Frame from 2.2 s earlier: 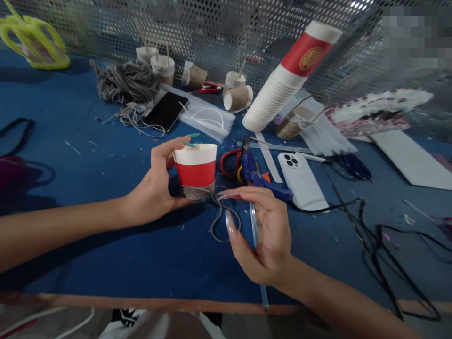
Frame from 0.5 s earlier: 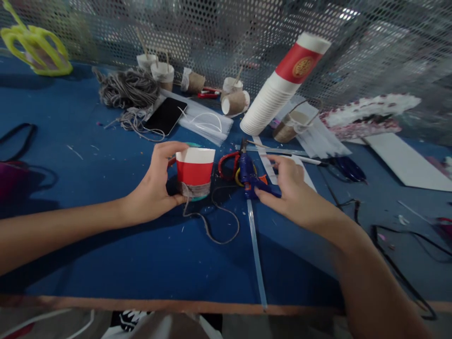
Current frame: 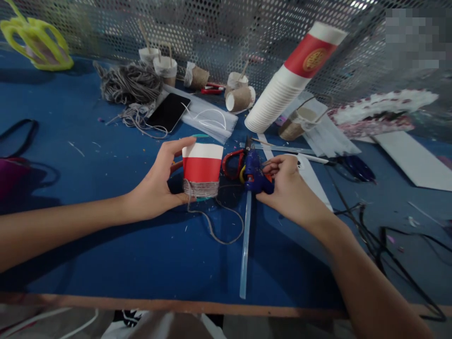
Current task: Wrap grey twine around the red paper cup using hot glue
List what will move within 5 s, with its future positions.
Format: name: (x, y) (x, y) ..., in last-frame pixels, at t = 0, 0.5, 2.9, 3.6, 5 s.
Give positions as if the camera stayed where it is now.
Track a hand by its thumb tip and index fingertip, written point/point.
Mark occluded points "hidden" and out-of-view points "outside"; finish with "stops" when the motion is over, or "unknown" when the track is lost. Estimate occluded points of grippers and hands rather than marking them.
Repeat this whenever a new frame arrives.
blue hot glue gun: (256, 174) (265, 169) (266, 197) hidden (278, 199)
left hand: (195, 196)/(193, 142) (196, 195)/(192, 143) (197, 191)/(208, 150) (198, 193)/(206, 150) (195, 196)/(201, 146)
right hand: (254, 189)/(262, 166) (261, 180)/(264, 176) (247, 203)/(253, 217) unknown

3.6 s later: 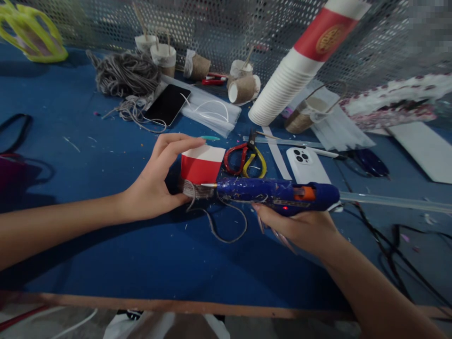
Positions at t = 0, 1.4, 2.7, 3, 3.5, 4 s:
left hand: (199, 190)/(207, 143) (196, 194)/(202, 139) (196, 201)/(194, 137) (194, 203)/(199, 141) (192, 200)/(193, 143) (193, 199)/(197, 143)

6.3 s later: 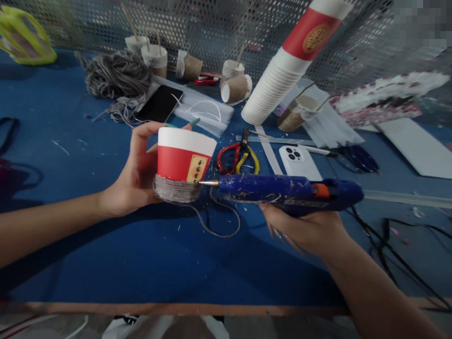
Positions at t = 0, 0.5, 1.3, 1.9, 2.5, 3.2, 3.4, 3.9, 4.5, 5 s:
red and white paper cup with twine-wrapped base: (182, 165) (178, 150) (180, 159) (181, 161) (192, 173) (196, 172) (199, 175) (202, 181) (201, 177) (200, 173)
blue hot glue gun: (290, 191) (292, 172) (250, 171) stops
strand of grey twine: (218, 233) (218, 233) (218, 233) (199, 213) (220, 193) (218, 197) (218, 198) (223, 200) (222, 196) (224, 193)
left hand: (177, 201)/(169, 134) (182, 191)/(166, 119) (189, 190)/(168, 113) (192, 188)/(172, 116) (186, 189)/(195, 140) (191, 193)/(180, 143) (191, 193)/(186, 146) (191, 205)/(176, 174) (183, 198)/(180, 177) (181, 196)/(184, 175)
right hand: (257, 204)/(272, 224) (254, 179)/(271, 184) (249, 195)/(246, 182) (188, 239)/(198, 235) (227, 189)/(234, 217) (224, 196)/(233, 226) (225, 196)/(234, 224) (230, 194)/(238, 224) (230, 192)/(238, 221) (231, 189)/(236, 217)

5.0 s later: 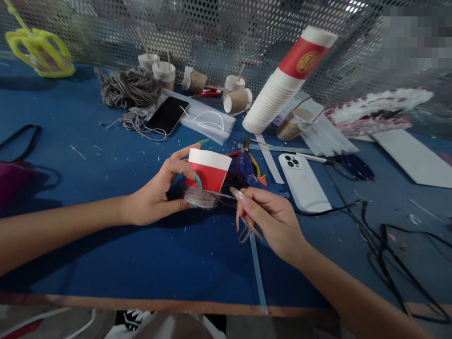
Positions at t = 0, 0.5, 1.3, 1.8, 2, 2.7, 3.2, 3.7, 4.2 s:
red and white paper cup with twine-wrapped base: (207, 178) (207, 180) (208, 183) (208, 188) (209, 190) (198, 168) (198, 170) stops
strand of grey twine: (229, 197) (228, 199) (228, 199) (235, 222) (234, 225) (236, 216) stops
left hand: (188, 199)/(193, 179) (188, 200)/(197, 182) (190, 209)/(197, 160) (191, 215)/(203, 144) (192, 216)/(205, 151) (193, 201)/(185, 136) (190, 191)/(193, 144) (192, 189)/(193, 144) (187, 190)/(194, 146)
right hand: (235, 193)/(240, 219) (233, 194)/(237, 220) (229, 196)/(236, 217) (226, 198)/(235, 219) (224, 199)/(231, 220) (237, 202)/(243, 181) (227, 216)/(220, 219) (222, 214)/(217, 211) (218, 219)/(211, 211)

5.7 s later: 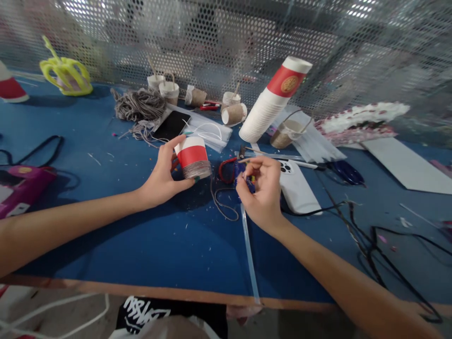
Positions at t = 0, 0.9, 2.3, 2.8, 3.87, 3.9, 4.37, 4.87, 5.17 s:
red and white paper cup with twine-wrapped base: (193, 157) (209, 165) (211, 173) (200, 160) (196, 151) (197, 152) (198, 155) (202, 163) (202, 164)
blue hot glue gun: (244, 177) (244, 177) (244, 177) (244, 177) (247, 185) (247, 186) (250, 176) (286, 169) (275, 171)
strand of grey twine: (226, 215) (226, 215) (226, 215) (222, 190) (219, 215) stops
left hand: (193, 179)/(186, 138) (209, 193)/(204, 138) (207, 194)/(213, 146) (203, 180)/(191, 138) (200, 176)/(181, 133) (199, 176)/(181, 133) (199, 175)/(186, 135) (193, 176)/(202, 140) (191, 175)/(206, 142)
right hand: (239, 177)/(248, 162) (225, 185)/(225, 152) (220, 188)/(221, 147) (220, 201)/(222, 183) (255, 198)/(251, 186) (257, 200)/(251, 186) (256, 187)/(254, 176) (261, 174)/(268, 183) (257, 176)/(263, 188)

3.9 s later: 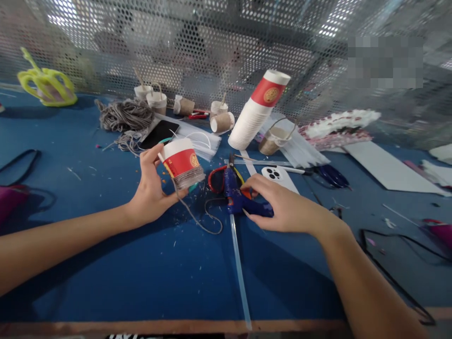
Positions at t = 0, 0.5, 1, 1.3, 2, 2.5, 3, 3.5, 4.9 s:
red and white paper cup with twine-wrapped base: (183, 163) (185, 166) (190, 174) (189, 175) (195, 182) stops
blue hot glue gun: (237, 195) (240, 184) (273, 178) (262, 181) (247, 200) stops
left hand: (187, 187)/(165, 145) (187, 187)/(171, 146) (181, 187)/(187, 151) (179, 187)/(192, 154) (182, 193)/(197, 163) (183, 193)/(197, 166) (184, 193)/(199, 166) (183, 194)/(200, 166) (181, 191)/(196, 162)
right hand: (248, 210)/(240, 195) (246, 195)/(243, 184) (249, 183)/(257, 193) (244, 187)/(251, 199) (227, 209)/(235, 218) (231, 213)/(241, 219) (233, 213)/(243, 220) (231, 213)/(240, 219) (232, 214)/(244, 217)

